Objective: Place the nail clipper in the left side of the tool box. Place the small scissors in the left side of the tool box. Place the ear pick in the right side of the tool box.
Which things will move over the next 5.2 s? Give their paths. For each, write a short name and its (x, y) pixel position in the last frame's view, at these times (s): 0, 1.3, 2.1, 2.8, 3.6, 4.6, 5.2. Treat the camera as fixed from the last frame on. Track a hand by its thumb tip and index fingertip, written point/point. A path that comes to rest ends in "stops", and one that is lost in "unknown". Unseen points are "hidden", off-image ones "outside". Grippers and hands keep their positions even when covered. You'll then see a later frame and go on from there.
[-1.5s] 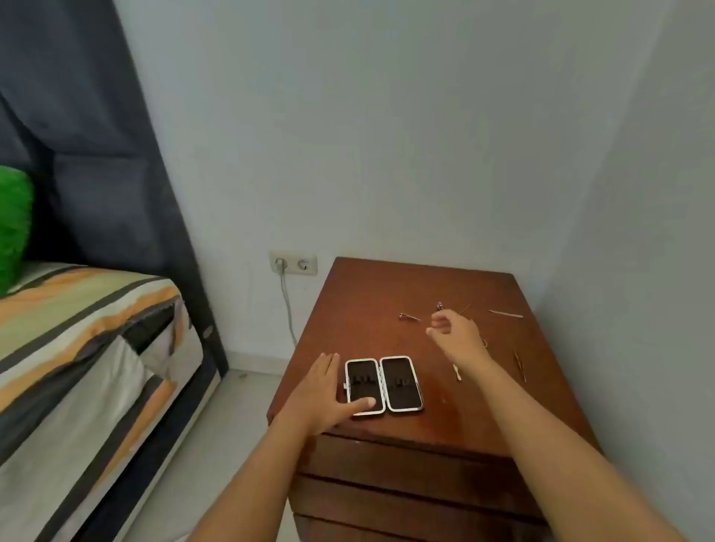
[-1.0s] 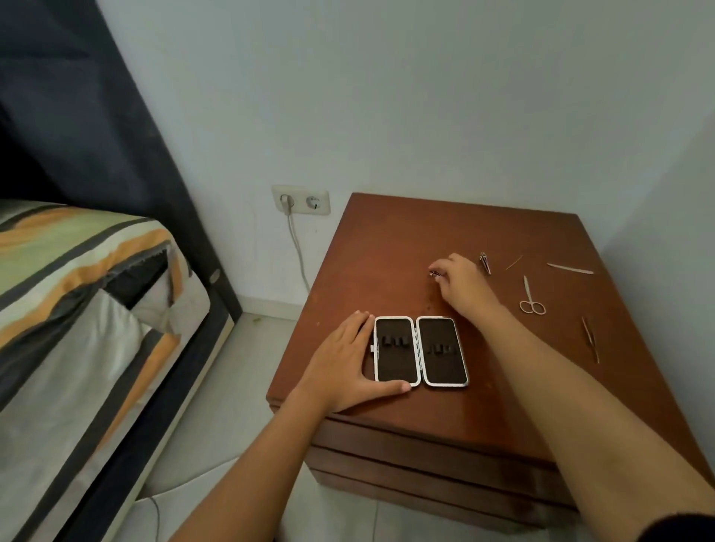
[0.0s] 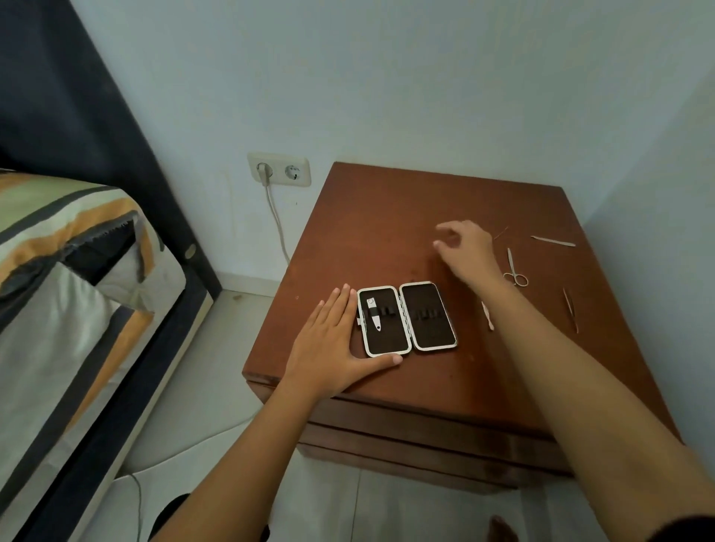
small scissors: (514, 272) (514, 272) (499, 270) (403, 341) (384, 330) (387, 324) (387, 324)
metal tweezers: (570, 310) (570, 310) (570, 310) (570, 310) (570, 310) (501, 284) (425, 307)
left hand: (398, 357)/(354, 281) (399, 356)/(357, 281) (400, 359)/(356, 282) (385, 356)/(363, 292) (376, 354)/(362, 294) (386, 354)/(363, 292) (385, 354)/(363, 292)
right hand: (436, 242)/(436, 229) (378, 291)/(383, 288) (508, 271)/(506, 284) (420, 339)/(425, 346) (396, 333)/(395, 328) (504, 278)/(500, 255) (423, 293)/(421, 271)

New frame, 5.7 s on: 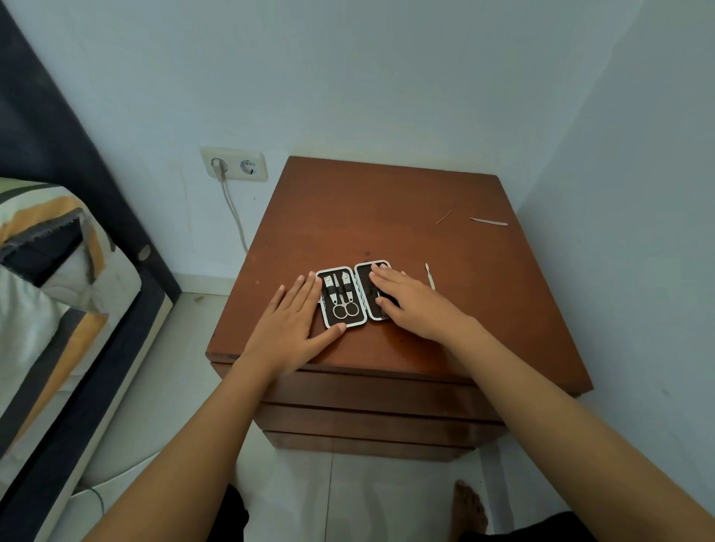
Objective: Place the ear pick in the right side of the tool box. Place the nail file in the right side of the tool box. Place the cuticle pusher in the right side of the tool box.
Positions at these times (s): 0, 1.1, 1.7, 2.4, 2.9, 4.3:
flat metal nail file: (489, 221) (490, 221) (478, 286) (381, 308) (373, 305) (371, 296)
metal cuticle pusher: (430, 278) (430, 278) (430, 278) (430, 278) (430, 278) (410, 297)
right hand: (379, 296)/(371, 269) (461, 235)/(480, 217) (476, 284)/(477, 287) (377, 301)/(378, 305) (379, 309)/(378, 308) (417, 301)/(420, 312)

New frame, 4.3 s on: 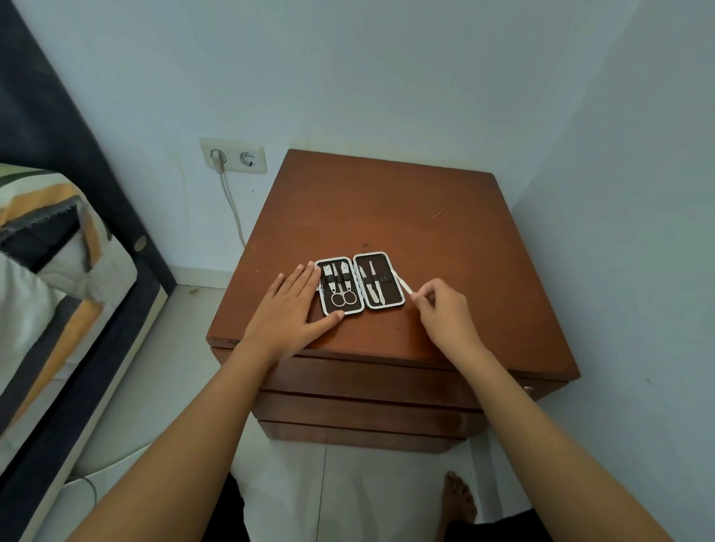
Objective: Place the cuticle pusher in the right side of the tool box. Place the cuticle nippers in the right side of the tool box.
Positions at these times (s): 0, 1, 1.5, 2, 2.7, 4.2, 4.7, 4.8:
metal cuticle pusher: (407, 287) (385, 293) (384, 287) stops
thin metal ear pick: (439, 212) (439, 212) (439, 212) (439, 212) (434, 236) (394, 290) stops
right hand: (414, 291)/(416, 302) (389, 291)/(387, 289) (383, 304)/(388, 284) (411, 274)/(413, 260) (416, 259)/(423, 242) (402, 292)/(396, 294) (401, 285)/(398, 298) (398, 285)/(397, 296)

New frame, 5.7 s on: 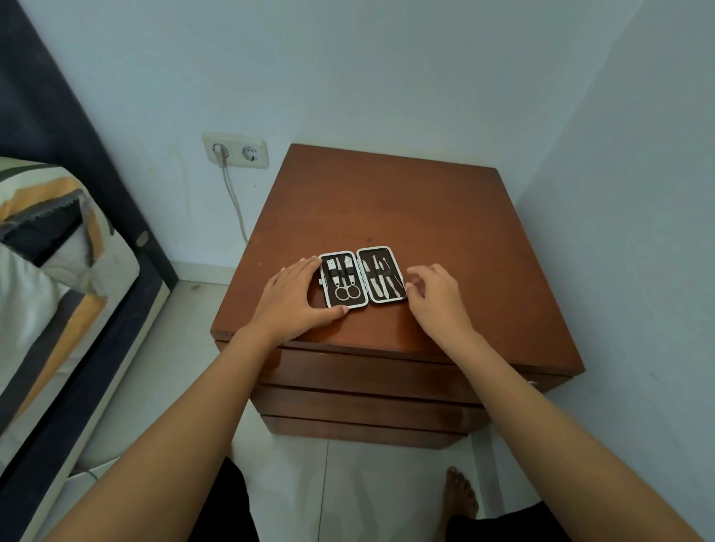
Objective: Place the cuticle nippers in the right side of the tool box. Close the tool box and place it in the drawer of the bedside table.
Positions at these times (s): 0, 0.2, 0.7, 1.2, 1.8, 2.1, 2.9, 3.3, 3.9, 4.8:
checkered manicure case: (362, 277) (362, 277) (378, 284) (384, 290) (385, 291) (385, 291) (385, 291) (385, 291) (380, 291) (384, 428)
wooden drawer with lock: (383, 375) (383, 375) (383, 375) (383, 375) (383, 375) (384, 376) (388, 541) outside (398, 535) (398, 535)
left hand: (347, 307)/(323, 255) (348, 305)/(327, 250) (367, 317)/(339, 273) (367, 293)/(347, 276) (217, 314)/(195, 302) (214, 340)/(221, 335) (151, 539)/(142, 492) (166, 518)/(140, 477) (328, 316)/(314, 279) (328, 332)/(308, 296)
right hand: (411, 280)/(405, 272) (419, 281)/(409, 291) (428, 262)/(422, 270) (406, 295)/(405, 286) (555, 348)/(567, 337) (561, 378)/(570, 369) outside/(650, 539) outside/(626, 521) (373, 311)/(379, 265) (372, 454)/(370, 397)

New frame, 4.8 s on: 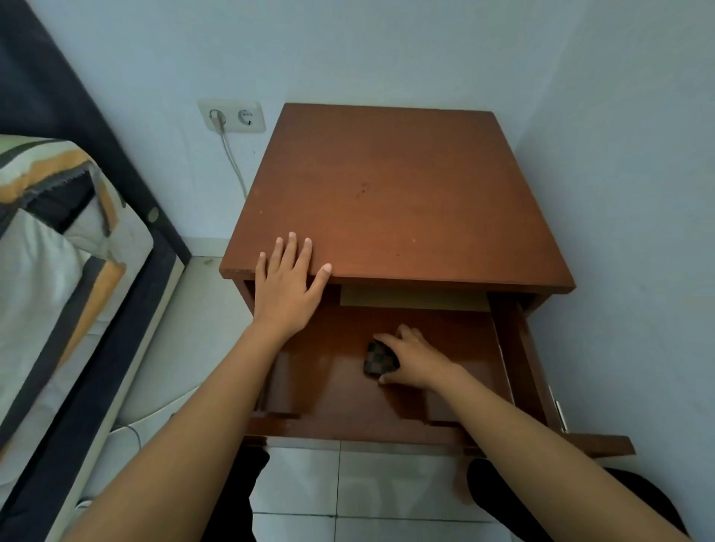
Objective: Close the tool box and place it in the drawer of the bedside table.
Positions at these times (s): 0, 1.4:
wooden drawer with lock: (402, 436) (391, 339)
left hand: (327, 265)/(307, 235) (361, 328)/(360, 293)
right hand: (377, 380)/(374, 332) (417, 327)/(422, 290)

